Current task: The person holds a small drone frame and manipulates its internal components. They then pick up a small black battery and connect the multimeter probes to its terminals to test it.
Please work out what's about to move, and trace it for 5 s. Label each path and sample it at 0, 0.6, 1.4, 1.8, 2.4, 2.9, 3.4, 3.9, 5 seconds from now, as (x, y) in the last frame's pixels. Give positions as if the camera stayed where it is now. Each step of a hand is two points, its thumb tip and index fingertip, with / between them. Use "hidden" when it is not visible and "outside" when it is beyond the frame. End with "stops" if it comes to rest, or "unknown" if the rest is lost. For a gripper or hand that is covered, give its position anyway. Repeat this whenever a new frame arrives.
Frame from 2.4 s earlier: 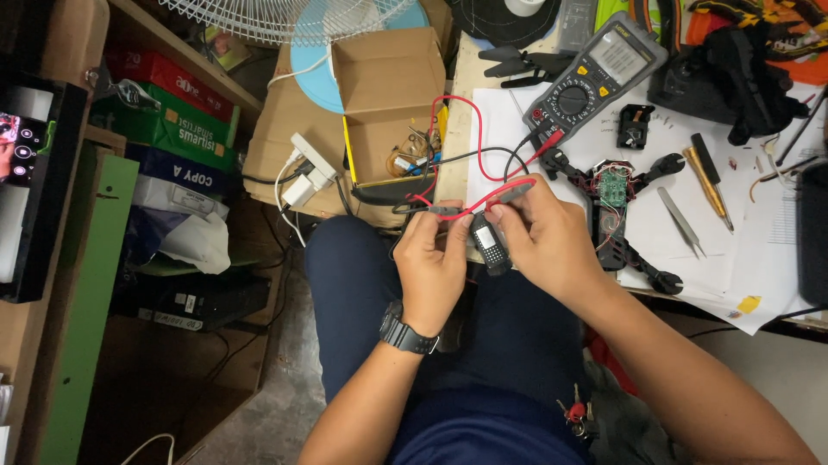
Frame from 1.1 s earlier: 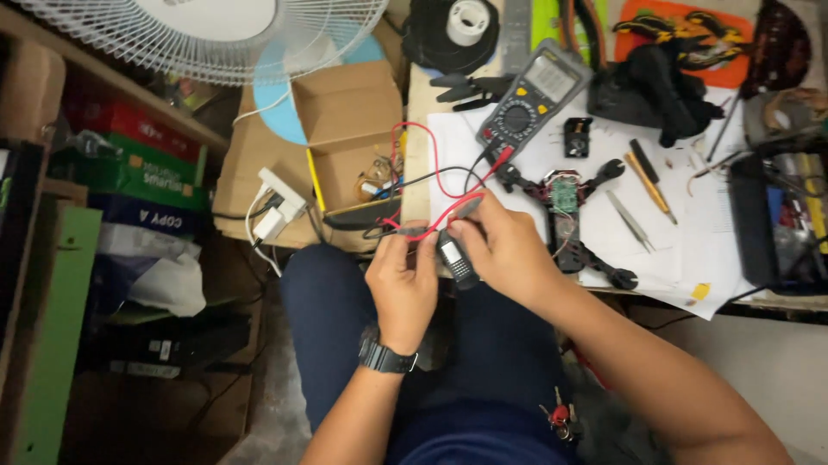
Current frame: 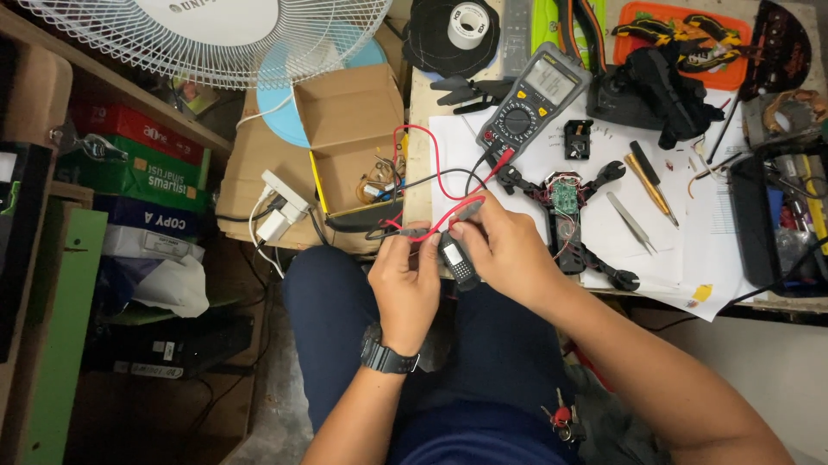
red multimeter probe: (414, 232) (404, 230) (377, 252) (377, 245) (403, 252) (405, 249) (408, 250) stops
black multimeter probe: (467, 211) (420, 229) (487, 191) (491, 191) (475, 203) (474, 203) (474, 201) (474, 202) (471, 207)
left hand: (431, 233)/(426, 224) (430, 245)/(433, 216) (401, 251)/(413, 201) (387, 235)/(396, 233) (428, 236)/(428, 233) stops
right hand: (460, 221)/(461, 214) (452, 249)/(444, 242) (481, 212)/(472, 207) (481, 204)/(475, 193) (459, 223)/(456, 208) stops

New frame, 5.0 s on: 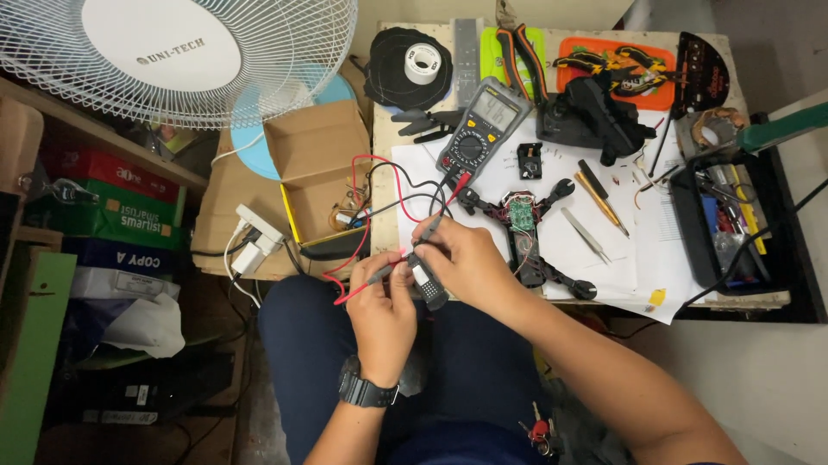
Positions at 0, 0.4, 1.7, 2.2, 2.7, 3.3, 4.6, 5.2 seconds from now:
small black battery with white label: (426, 280) (425, 281) (424, 281) (422, 281) (419, 281) (419, 281) (403, 286) (413, 280)
red multimeter probe: (379, 274) (378, 274) (380, 273) (378, 272) (372, 271) (358, 269) (301, 232) (305, 189)
black multimeter probe: (431, 229) (430, 229) (429, 229) (429, 194) (415, 210) (411, 207) (307, 231) (314, 203)
left hand: (396, 262)/(397, 258) (396, 261)/(398, 259) (397, 262)/(399, 259) (396, 261)/(398, 257) (393, 262)/(395, 256) (385, 260)/(387, 251) (308, 235)/(312, 217) (351, 237)/(348, 224)
right hand: (422, 250)/(415, 235) (421, 250)/(414, 237) (423, 249)/(415, 237) (439, 232)/(430, 220) (435, 240)/(422, 225) (437, 241)/(420, 231) (398, 265)/(391, 265) (440, 276)/(430, 268)

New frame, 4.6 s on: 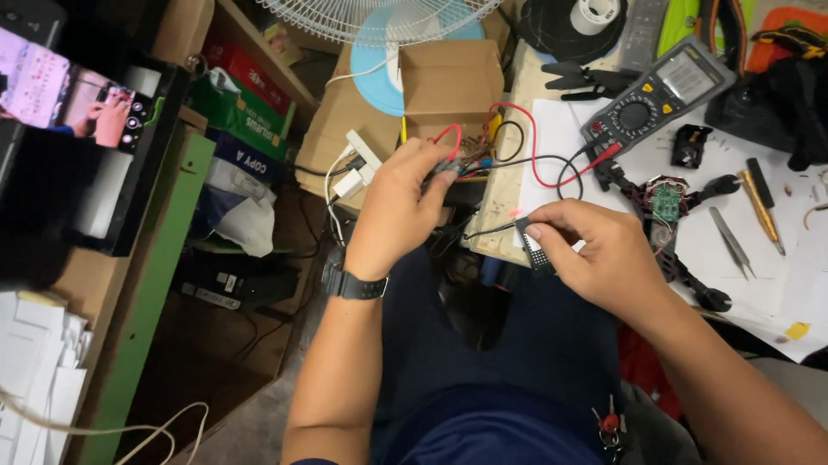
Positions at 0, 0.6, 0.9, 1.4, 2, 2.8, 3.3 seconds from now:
small black battery with white label: (536, 247) (539, 243) (538, 245) (536, 235) (548, 216) (552, 192) (549, 192)
red multimeter probe: (440, 168) (441, 126) stops
black multimeter probe: (452, 168) (446, 142) stops
left hand: (451, 172)/(459, 155) (481, 185)/(479, 171) (507, 259)/(513, 245) (508, 245)/(510, 235) (524, 221)/(523, 215) (529, 208)/(533, 202) (527, 205)/(530, 198)
right hand: (538, 224)/(530, 222) (569, 246)/(562, 235) (544, 251)/(545, 227) (530, 253)/(541, 221) (535, 231)/(543, 188) (546, 202)/(554, 160) (542, 200)/(550, 164)

